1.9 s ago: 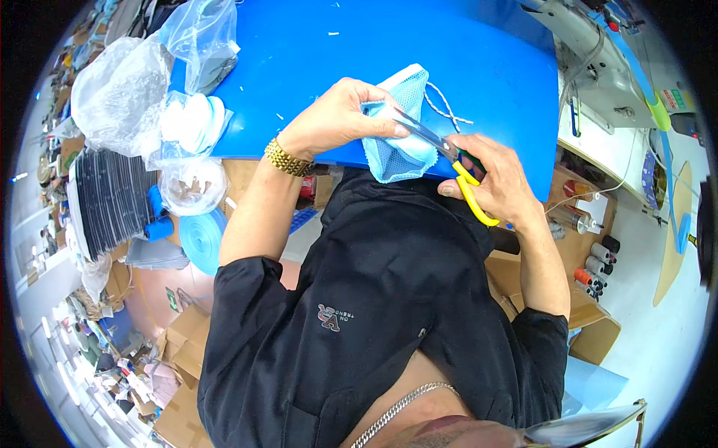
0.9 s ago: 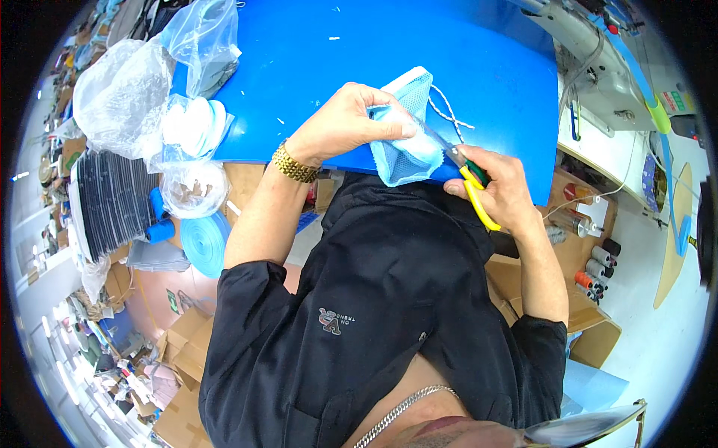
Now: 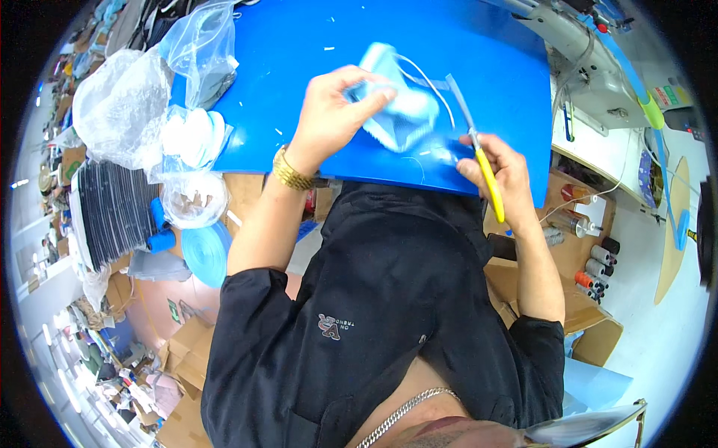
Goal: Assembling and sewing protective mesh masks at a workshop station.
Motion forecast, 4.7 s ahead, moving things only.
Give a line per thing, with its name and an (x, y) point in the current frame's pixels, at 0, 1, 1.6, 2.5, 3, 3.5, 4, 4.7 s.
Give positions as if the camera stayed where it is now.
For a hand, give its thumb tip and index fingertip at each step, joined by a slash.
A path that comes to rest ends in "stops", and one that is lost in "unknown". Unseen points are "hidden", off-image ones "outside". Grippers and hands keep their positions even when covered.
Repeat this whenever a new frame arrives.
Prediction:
scissors with yellow and green handles: (477, 146) (457, 115) (464, 163) (457, 171) (522, 97) (530, 82) stops
light blue mesh drawstring pouch: (395, 103) (382, 142) (379, 145) (385, 150) (405, 81) (424, 84) (433, 110) (437, 110)
left hand: (392, 99)/(389, 92) (406, 111)/(403, 109) (407, 123)/(405, 117) (416, 134)/(412, 128) (402, 57)/(404, 45) (390, 132)/(407, 126) (266, 106)/(264, 101) (223, 137)/(207, 132)
right hand: (452, 170)/(461, 140) (423, 145)/(430, 106) (439, 190)/(456, 139) (438, 193)/(450, 153) (525, 114)/(541, 89) (460, 146)/(443, 123) (444, 148)/(443, 140) (451, 144)/(452, 138)

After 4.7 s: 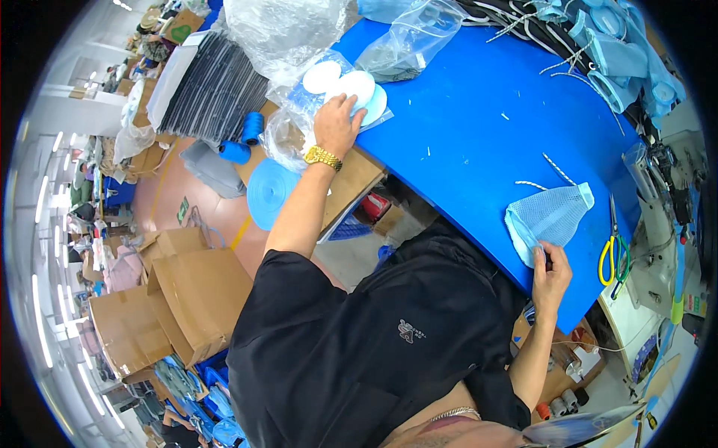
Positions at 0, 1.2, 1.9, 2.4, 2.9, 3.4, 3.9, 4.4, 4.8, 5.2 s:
light blue mesh drawstring pouch: (545, 220) (545, 219) (558, 210) (553, 214) (544, 209) (546, 210) (552, 212) (558, 213) stops
round light blue fabric piece: (352, 91) (417, 120) (512, 262) (475, 257) (489, 245) (494, 249) (514, 242) (522, 248) stops
left hand: (364, 111)/(353, 96) (410, 92)/(413, 83) (513, 237)/(519, 232) (475, 237)/(478, 234) (486, 232)/(487, 226) (500, 234)/(500, 225) (517, 231)/(518, 221) (527, 231)/(526, 223) (531, 225)/(522, 216) (533, 227)/(525, 217)
right hand: (538, 250)/(540, 246) (534, 253)/(537, 248) (527, 252)/(523, 250) (526, 263)/(533, 255) (530, 230)/(529, 225) (532, 231)/(531, 225) (531, 236)/(529, 230) (532, 246)/(536, 245) (537, 245)/(540, 248) (540, 242)/(543, 246)

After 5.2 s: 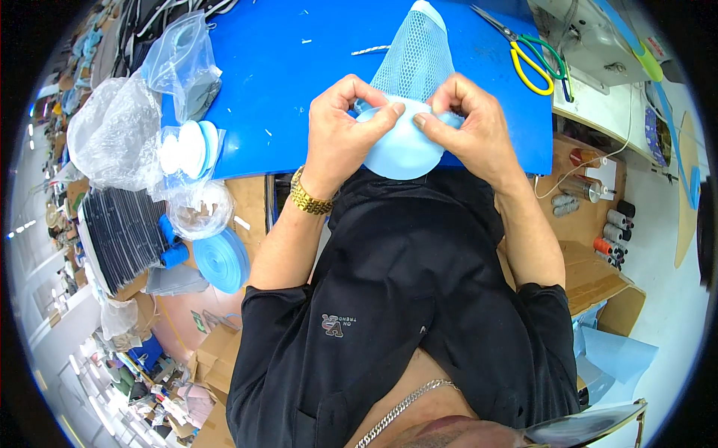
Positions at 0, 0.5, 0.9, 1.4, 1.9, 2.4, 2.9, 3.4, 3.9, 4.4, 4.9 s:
light blue mesh drawstring pouch: (414, 65) (423, 66) (371, 75) (364, 63) (419, 17) (424, 9) outside outside outside outside outside
round light blue fabric piece: (402, 141) (397, 153) (350, 141) (348, 18) outside outside outside outside outside outside outside
left hand: (399, 108)/(383, 107) (399, 112)/(384, 100) (331, 79)/(337, 77) outside outside outside outside outside outside outside outside
right hand: (418, 115)/(430, 115) (415, 122)/(424, 120) (380, 103)/(388, 105) (385, 7)/(380, 16) outside outside outside outside outside outside outside

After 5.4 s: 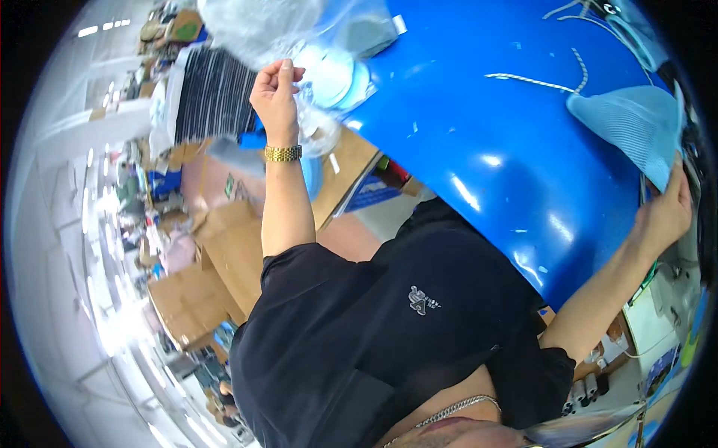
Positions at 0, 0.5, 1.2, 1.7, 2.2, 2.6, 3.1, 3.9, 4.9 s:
light blue mesh drawstring pouch: (630, 125) (636, 121) (645, 120) (645, 119) (640, 115) (633, 120) (621, 128) (621, 128) (619, 135)
round light blue fabric piece: (669, 125) hidden hidden hidden hidden hidden hidden hidden (650, 118)
small white label: hidden hidden hidden hidden (311, 139) (383, 137) (549, 200) (559, 217) (655, 138)
left hand: (287, 63)/(288, 63) (306, 137)/(303, 134) (324, 140)/(322, 144) (325, 141)/(322, 140) (315, 143)/(311, 143) (384, 133)/(381, 127) (538, 182)/(550, 192) (554, 209)/(552, 201) (648, 128)/(645, 116)
right hand: (672, 159)/(669, 153) (676, 158)/(673, 148) (679, 159)/(676, 152) (679, 157)/(674, 149) (675, 152)/(671, 146) (671, 162)/(669, 156) (543, 211)/(539, 201) (562, 223)/(567, 221) (648, 147)/(630, 143)

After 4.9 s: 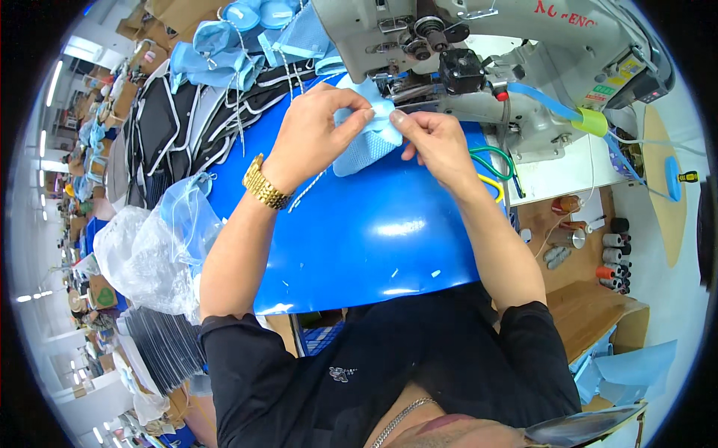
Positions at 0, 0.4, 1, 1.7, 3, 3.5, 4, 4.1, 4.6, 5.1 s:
light blue mesh drawstring pouch: (367, 146) (366, 151) (366, 152) (368, 152) (367, 147) (381, 142) (388, 155) (381, 155) stops
round light blue fabric piece: (370, 103) (374, 109) (378, 116) (378, 119) (353, 113) (354, 101) (341, 92) (341, 90) (349, 96) (348, 96)
small white label: (376, 114) (377, 104) (378, 104) (383, 102) (367, 91) stops
left hand: (368, 116)/(363, 110) (373, 110)/(367, 107) (375, 110)/(366, 116) (376, 107)/(371, 114) (324, 109)/(318, 118) (361, 149)/(365, 141) (381, 138)/(389, 109) (369, 129)/(377, 102) (367, 132)/(381, 110) (367, 131)/(382, 113)
right hand: (391, 119)/(389, 131) (384, 126)/(383, 136) (384, 127)/(387, 137) (385, 128)/(386, 137) (389, 116)/(390, 130) (395, 140)/(403, 145) (390, 156)/(388, 152) (390, 158)/(385, 150) (390, 155)/(383, 140) (392, 147)/(389, 143)

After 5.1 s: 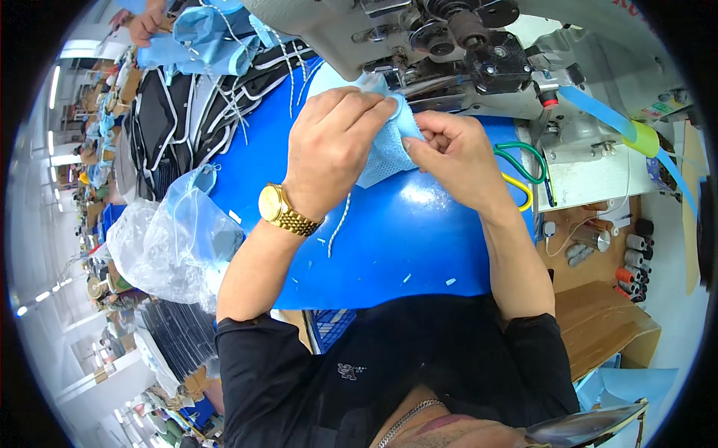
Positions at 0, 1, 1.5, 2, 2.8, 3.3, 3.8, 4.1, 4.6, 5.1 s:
light blue mesh drawstring pouch: (388, 148) (383, 138) (386, 133) (390, 124) (316, 141) (392, 139) (394, 152) (388, 148) (387, 149) (392, 136)
round light blue fabric piece: (350, 83) (342, 78) (343, 76) (347, 80) (363, 70) (368, 85) (383, 106) (379, 100) (376, 93) (374, 93)
left hand: (374, 125)/(391, 105) (374, 120)/(394, 102) (374, 120)/(386, 100) (380, 122)/(383, 110) (386, 115)/(389, 102) (378, 123)/(387, 110) (379, 129)/(385, 103) (364, 124)/(382, 97) (373, 121)/(390, 103) (373, 124)/(381, 103)
right hand: (405, 142)/(403, 136) (403, 126)/(413, 130) (402, 124)/(419, 130) (402, 117)/(412, 125) (424, 134)/(420, 119) (409, 160)/(414, 154) (394, 140)/(399, 139) (393, 139)/(395, 139) (401, 127)/(397, 126) (403, 136)/(397, 124)

